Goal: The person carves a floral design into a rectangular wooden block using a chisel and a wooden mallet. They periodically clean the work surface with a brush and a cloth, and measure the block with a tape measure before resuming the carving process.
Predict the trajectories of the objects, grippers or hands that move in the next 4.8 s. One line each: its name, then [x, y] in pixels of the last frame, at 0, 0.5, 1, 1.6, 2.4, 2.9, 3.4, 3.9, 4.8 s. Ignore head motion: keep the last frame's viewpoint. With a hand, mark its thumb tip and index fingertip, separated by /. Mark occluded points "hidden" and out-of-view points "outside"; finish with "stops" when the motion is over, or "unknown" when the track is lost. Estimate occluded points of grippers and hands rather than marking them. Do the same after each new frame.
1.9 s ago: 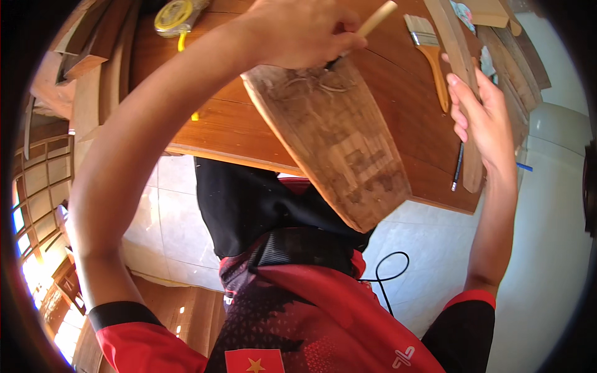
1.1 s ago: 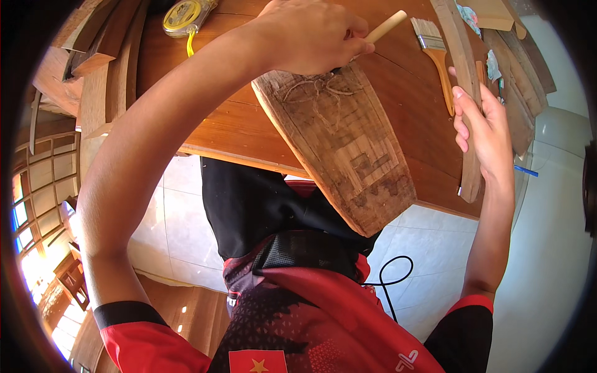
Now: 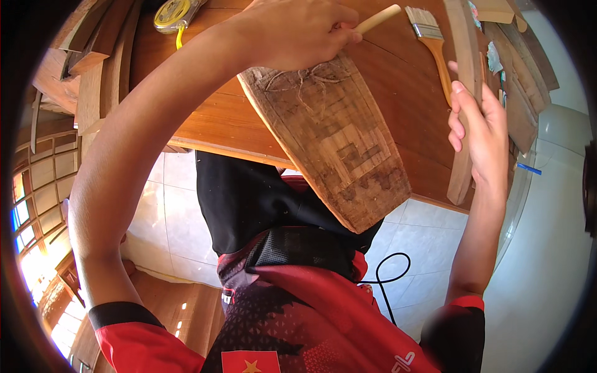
wood-handled chisel: [360, 30] [358, 27] [357, 27] [352, 27] [351, 29] [344, 27] [349, 28] [347, 30] outside
wooden stick mallet: [469, 86] [462, 84] [448, 88] [441, 88] [440, 87] [445, 86] [442, 86] [455, 80] [399, 47]
left hand: [357, 31]/[337, 30] [357, 30]/[336, 29] [363, 32]/[341, 29] [356, 30]/[336, 29] [346, 33]/[330, 32] [347, 31]/[327, 33] [349, 32]/[328, 32] [346, 35]/[329, 36] outside/[228, 18]
right hand: [446, 86]/[441, 85] [447, 89]/[440, 81] [437, 90]/[432, 85] [436, 93]/[432, 91] [434, 91]/[429, 84] [426, 92]/[424, 90] [431, 86]/[430, 82] [429, 87]/[427, 84] [353, 74]/[372, 48]

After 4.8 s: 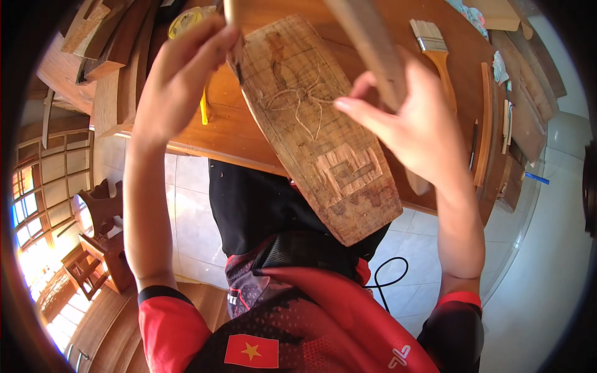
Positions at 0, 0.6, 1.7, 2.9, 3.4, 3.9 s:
wood-handled chisel: [231, 28] [190, 79] [252, 43] [327, 23] [324, 26] [325, 31]
wooden stick mallet: [390, 75] [347, 56] [371, 50] [413, 69] [443, 62] [475, 63]
left hand: [232, 31]/[233, 48] [192, 92]/[196, 104] [260, 63]/[260, 63] [331, 24]/[318, 28] stops
right hand: [346, 102]/[365, 75] [331, 78]/[344, 68] [328, 53]/[350, 63] [381, 66]/[395, 83] [408, 19]/[403, 20] [415, 1]/[422, 16]

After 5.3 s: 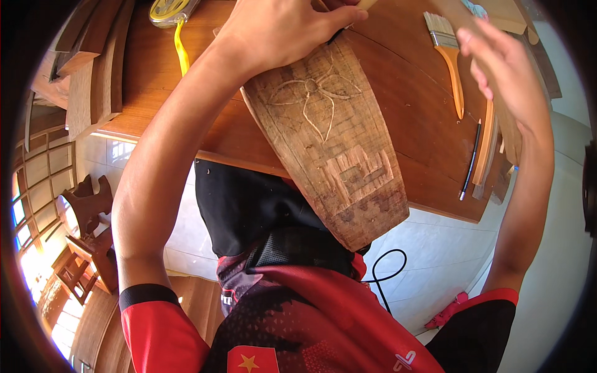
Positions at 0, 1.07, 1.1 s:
wood-handled chisel: [359, 9] [373, 11] [370, 11]
wooden stick mallet: [497, 65] [474, 70] [473, 68]
right hand: [463, 30]/[453, 28] [460, 45]/[453, 53] [460, 47]/[454, 56]

